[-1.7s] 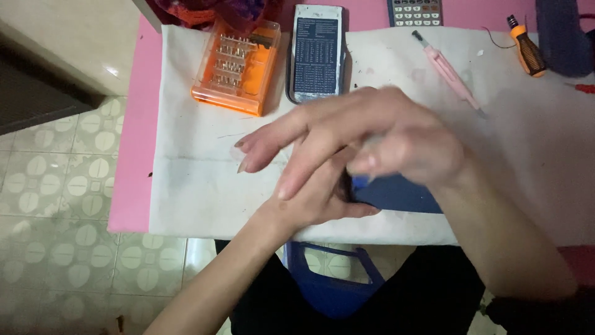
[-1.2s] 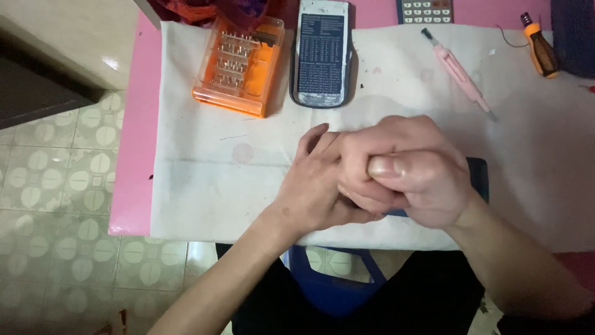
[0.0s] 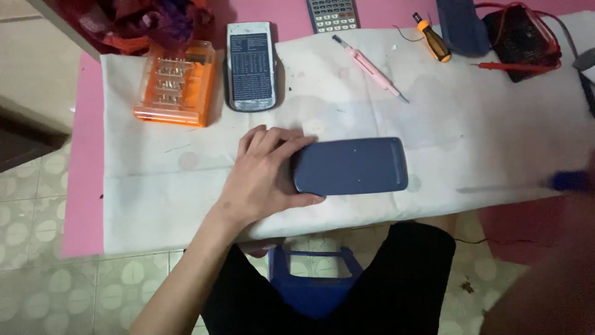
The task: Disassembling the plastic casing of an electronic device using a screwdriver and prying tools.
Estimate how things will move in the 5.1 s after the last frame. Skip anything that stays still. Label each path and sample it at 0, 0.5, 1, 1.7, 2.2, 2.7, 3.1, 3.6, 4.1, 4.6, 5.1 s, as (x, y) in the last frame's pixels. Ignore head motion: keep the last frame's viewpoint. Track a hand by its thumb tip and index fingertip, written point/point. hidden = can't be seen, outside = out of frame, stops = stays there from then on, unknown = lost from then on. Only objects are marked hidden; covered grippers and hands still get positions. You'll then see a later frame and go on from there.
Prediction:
calculator with dark blue back and silver front: (350, 167) (354, 171) (349, 171) (334, 166) (330, 170) (333, 170) (329, 171) (332, 170) (336, 173) stops
blue and grey screwdriver: (562, 182) (434, 192) (426, 186) (395, 183) (377, 143) (360, 105) (352, 105) (369, 126) (390, 150) stops
right hand: (457, 124)/(450, 119) (387, 206)/(420, 138) (383, 203)/(401, 144) (357, 198)/(380, 150) (312, 100)/(311, 73) (291, 92)/(291, 91) (294, 90)/(299, 93) (315, 96)/(327, 101) (337, 149)/(340, 146) (334, 147)/(338, 147) (335, 148)/(344, 153)

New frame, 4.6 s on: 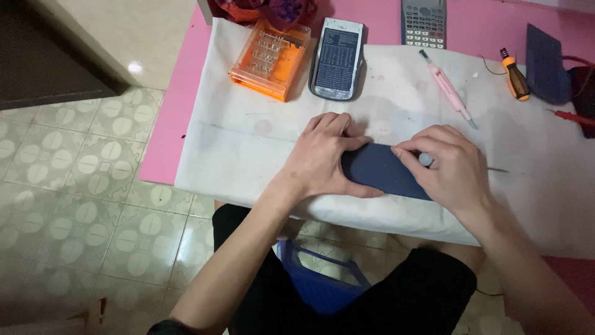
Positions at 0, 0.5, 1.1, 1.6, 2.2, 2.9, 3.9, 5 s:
blue and grey screwdriver: (450, 164) (447, 165) (451, 174) (450, 173) (460, 176) (461, 179) (463, 175) (459, 189)
right hand: (396, 148)/(399, 149) (397, 149)/(404, 155) (405, 161)/(399, 155) (404, 159)/(397, 154) (392, 188)/(397, 156) (393, 190)/(401, 156) (392, 192)/(399, 156) (393, 199)/(395, 155)

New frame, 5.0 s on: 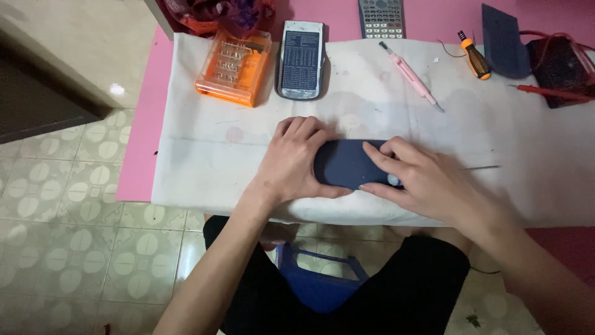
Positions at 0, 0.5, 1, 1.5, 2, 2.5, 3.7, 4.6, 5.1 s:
blue and grey screwdriver: (428, 174) (455, 99) (419, 100) (413, 104) (409, 106) (404, 112) (402, 109) (404, 109) (410, 106)
left hand: (348, 194)/(336, 137) (351, 193)/(364, 150) (350, 192)/(352, 152) (349, 193)/(350, 155) (349, 194)/(351, 154) (349, 193)/(351, 155) (392, 132)/(405, 111) (411, 131)/(400, 94) (401, 122)/(409, 71)
right hand: (368, 191)/(365, 148) (454, 87)/(458, 55) (435, 82)/(441, 66) (428, 87)/(435, 73) (420, 89)/(425, 76) (392, 120)/(404, 92) (399, 112)/(448, 101) (378, 92)/(471, 95) (408, 97)/(446, 80)

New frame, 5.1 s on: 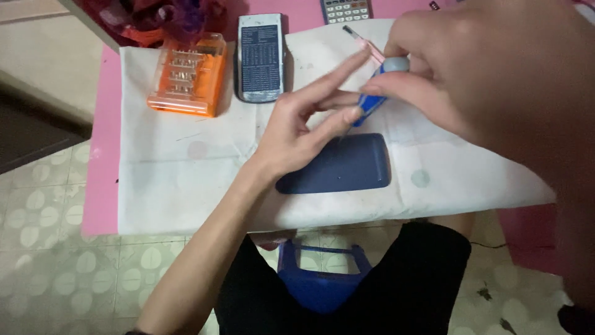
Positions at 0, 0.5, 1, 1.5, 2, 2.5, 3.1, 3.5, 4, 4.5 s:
blue and grey screwdriver: (370, 100) (363, 110) (366, 111) (362, 121) (366, 110) (362, 99) (343, 94) (366, 92) (356, 109) (383, 78)
left hand: (362, 120)/(363, 62) (360, 119)/(374, 108) (363, 134)/(364, 126) (367, 139)/(364, 122) (382, 139)/(377, 100) (360, 127)/(364, 99) (358, 118)/(347, 120) (371, 124)/(379, 111) (381, 138)/(348, 141) (393, 134)/(380, 120)
right hand: (367, 91)/(406, 66) (366, 117)/(370, 84) (340, 127)/(364, 92) (325, 112)/(433, 99) (344, 91)/(447, 92) (356, 106)/(429, 101) (382, 77)/(391, 82) (377, 90)/(409, 67) (321, 91)/(310, 99) (370, 9)/(382, 74)

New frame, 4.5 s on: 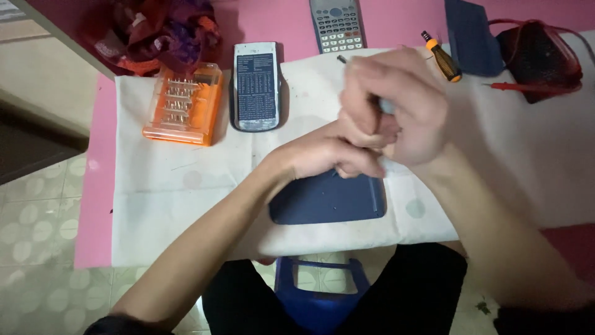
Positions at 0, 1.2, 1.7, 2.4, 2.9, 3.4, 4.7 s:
blue and grey screwdriver: (374, 126) (363, 138) (340, 146) (338, 141) (340, 132) (349, 137) (363, 131)
left hand: (386, 174)/(373, 160) (310, 229)/(293, 164) (310, 225)/(291, 165) (308, 226)/(291, 166) (309, 224)/(293, 165) (309, 223)/(290, 165) (309, 219)/(292, 160)
right hand: (359, 72)/(372, 129) (347, 103)/(347, 148) (351, 90)/(336, 131) (336, 119)/(292, 130) (320, 124)/(325, 150) (335, 111)/(334, 137) (341, 119)/(361, 152)

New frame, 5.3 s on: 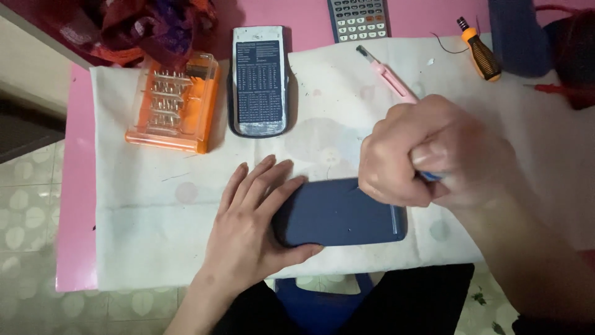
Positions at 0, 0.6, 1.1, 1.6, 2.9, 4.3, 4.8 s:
calculator with dark blue back and silver front: (340, 212) (340, 211) (336, 212) (337, 221) (325, 51) (324, 79) (343, 70)
blue and grey screwdriver: (416, 177) (407, 183) (392, 178) (429, 187) (495, 140) stops
left hand: (323, 246)/(303, 178) (323, 246)/(303, 179) (323, 246)/(301, 179) (323, 264)/(297, 186) (338, 89)/(325, 41) (311, 56)/(328, 60) (332, 71)/(325, 79)
right hand: (411, 167)/(426, 205) (407, 160)/(409, 208) (405, 152)/(399, 172) (557, 118)/(485, 133) (327, 56)/(335, 46) (348, 52)/(336, 42) (364, 28)/(351, 34)

